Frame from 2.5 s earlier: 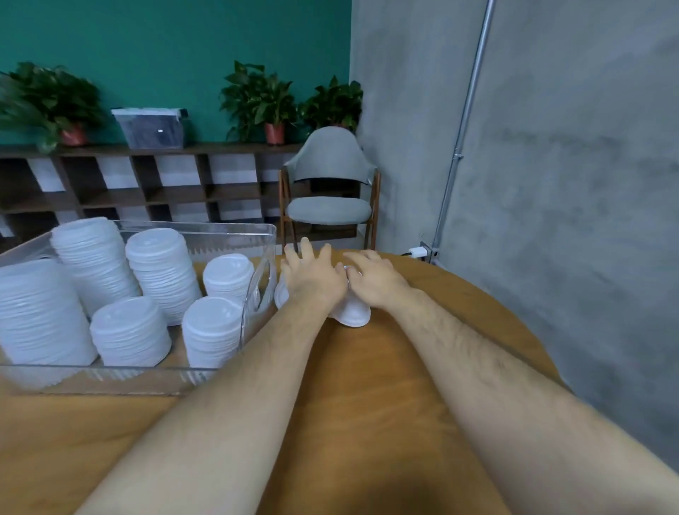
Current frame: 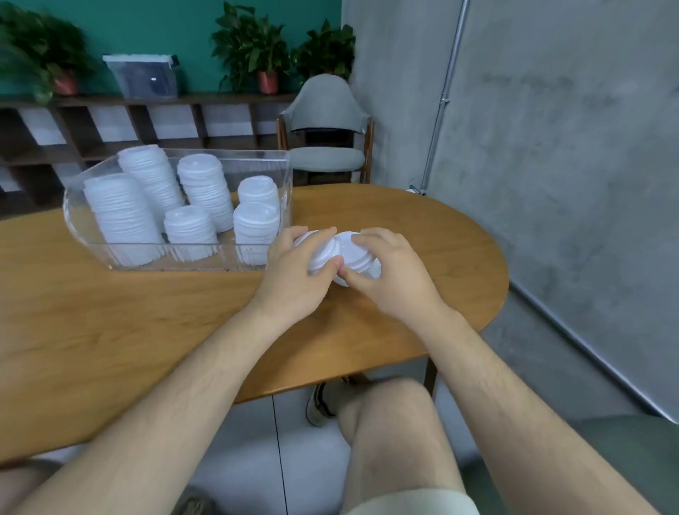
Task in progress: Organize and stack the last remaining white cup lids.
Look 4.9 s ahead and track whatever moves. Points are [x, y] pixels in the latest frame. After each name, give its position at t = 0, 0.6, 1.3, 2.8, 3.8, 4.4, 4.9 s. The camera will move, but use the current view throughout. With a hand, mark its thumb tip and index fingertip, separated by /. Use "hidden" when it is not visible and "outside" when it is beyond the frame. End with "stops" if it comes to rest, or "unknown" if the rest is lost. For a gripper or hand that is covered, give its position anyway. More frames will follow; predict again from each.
stack of white cup lids: [321, 252] [278, 319] [262, 323] [278, 323] stops
small bunch of white cup lids: [355, 255] [327, 311] [274, 289] [274, 312] [274, 312] hidden hidden
white cup lid: hidden [296, 263] [296, 263] [294, 264] [282, 264] [263, 299] [270, 312]
left hand: [340, 259]/[332, 230] [292, 327]/[284, 286] [261, 315]/[252, 272] [271, 274]/[275, 256] [270, 284]/[263, 250] [270, 323]/[263, 274] [273, 336]/[271, 292]
right hand: [341, 270]/[354, 240] [318, 325]/[333, 299] [273, 304]/[281, 283] [311, 286]/[318, 267] [299, 273]/[302, 263] [289, 293]/[284, 277] [288, 324]/[285, 298]

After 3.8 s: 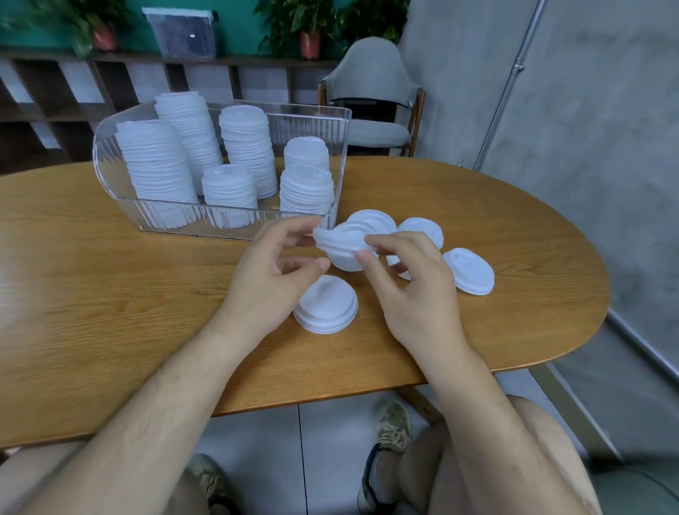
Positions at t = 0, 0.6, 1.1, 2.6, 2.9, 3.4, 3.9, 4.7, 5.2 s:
white cup lid: [344, 240] [318, 282] [323, 298] [324, 305] hidden hidden hidden hidden hidden
white cup lid: [348, 261] [348, 261] [348, 261] [335, 255] [327, 271] [323, 296] [329, 296] stops
white cup lid: [408, 254] [408, 254] [408, 254] [408, 254] [408, 254] [408, 254] [408, 254] [419, 260] [365, 242]
left hand: [325, 264]/[321, 221] [324, 312]/[317, 251] [323, 328]/[321, 273] [323, 282]/[312, 224] [323, 295]/[316, 247] [322, 318]/[317, 272] [345, 291]/[336, 248] [400, 252]/[399, 256] [338, 235]/[352, 234]
right hand: [363, 254]/[366, 241] [349, 278]/[342, 257] [342, 314]/[339, 282] [371, 252]/[367, 239] [363, 270]/[350, 257] [343, 309]/[344, 282] [377, 284]/[380, 262] [429, 270]/[428, 256] [374, 269]/[387, 226]

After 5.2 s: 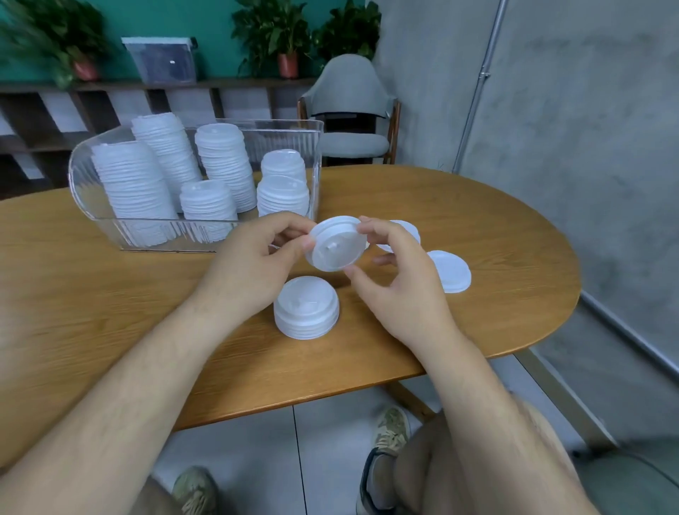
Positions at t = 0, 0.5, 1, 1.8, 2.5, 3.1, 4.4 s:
white cup lid: [337, 243] [312, 268] [301, 291] [308, 294] hidden hidden hidden
white cup lid: [448, 272] [448, 272] [448, 272] [448, 272] [444, 266] [369, 253] [312, 291]
left hand: [311, 239]/[324, 236] [279, 266]/[293, 244] [293, 313]/[291, 261] [322, 293]/[316, 252] [442, 270]/[434, 244] [369, 261]/[361, 236] [299, 310]/[298, 274]
right hand: [349, 269]/[358, 227] [309, 292]/[323, 239] [301, 306]/[312, 276] [339, 292]/[340, 262] [448, 278]/[461, 256] [388, 264]/[393, 244] [320, 308]/[318, 279]

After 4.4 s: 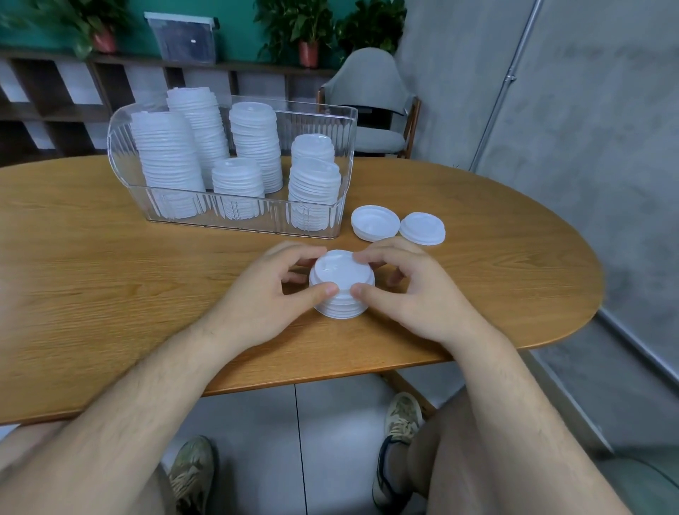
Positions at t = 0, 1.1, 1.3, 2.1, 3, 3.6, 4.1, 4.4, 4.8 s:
white cup lid: [342, 273] [369, 279] [369, 279] [369, 279] hidden hidden hidden hidden hidden
white cup lid: [376, 222] [376, 222] [376, 221] [375, 210] [378, 252] [371, 277] stops
white cup lid: hidden hidden [392, 224] [366, 239] [366, 239] [366, 239] [354, 243] [358, 235] [367, 202]
left hand: [334, 288]/[333, 254] [361, 207]/[364, 212] [359, 202]/[361, 212] [352, 207]/[359, 189] [379, 282]/[377, 234] [370, 309]/[369, 261] [320, 260]/[337, 238] [328, 254]/[340, 225] [341, 220]/[338, 185]
right hand: [353, 289]/[353, 260] [397, 237]/[397, 216] [402, 238]/[400, 219] [403, 217]/[399, 208] [395, 276]/[399, 237] [385, 303]/[384, 264] [382, 253]/[373, 241] [380, 253]/[378, 233] [401, 209]/[393, 200]

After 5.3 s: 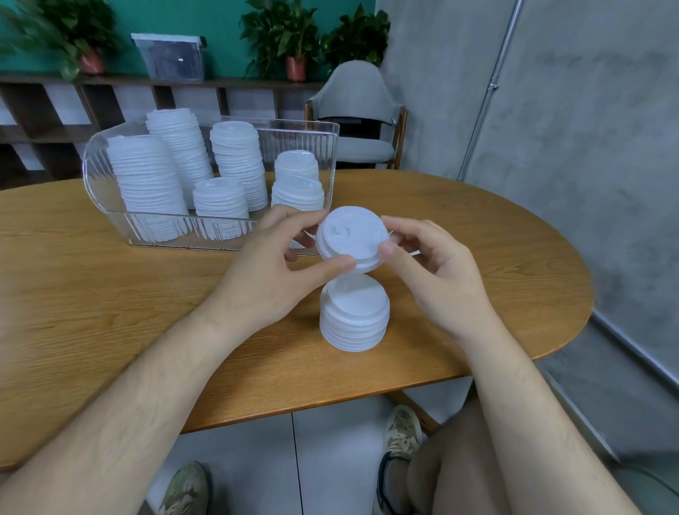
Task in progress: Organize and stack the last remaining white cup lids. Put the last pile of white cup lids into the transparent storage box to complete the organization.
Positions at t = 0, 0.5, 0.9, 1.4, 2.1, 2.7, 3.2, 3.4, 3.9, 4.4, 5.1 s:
stack of white cup lids: [354, 314] [354, 314] [354, 314] [354, 314] [354, 314] [354, 314] [354, 314] [357, 310] [338, 308] [221, 147] [221, 171]
white cup lid: [352, 238] [355, 284] [353, 296] [353, 298] [353, 298] hidden hidden hidden hidden hidden hidden
white cup lid: [409, 239] [409, 239] [409, 239] [413, 238] [403, 226] [358, 279] [357, 289] [356, 290] [336, 287] [204, 111] [214, 149]
left hand: [349, 261]/[337, 215] [351, 303]/[343, 278] [350, 317]/[346, 287] [397, 223]/[402, 226] [403, 232]/[399, 210] [354, 295]/[352, 261] [356, 306]/[356, 273] [354, 323]/[347, 268] [348, 351]/[334, 270] [234, 171]/[197, 134] [234, 185]/[209, 159]
right hand: [384, 245]/[380, 222] [374, 303]/[371, 266] [372, 313]/[367, 282] [410, 249]/[426, 226] [410, 235]/[417, 218] [370, 292]/[367, 265] [368, 305]/[361, 283] [366, 311]/[360, 289] [349, 308]/[341, 288] [219, 162]/[214, 118] [225, 182]/[216, 151]

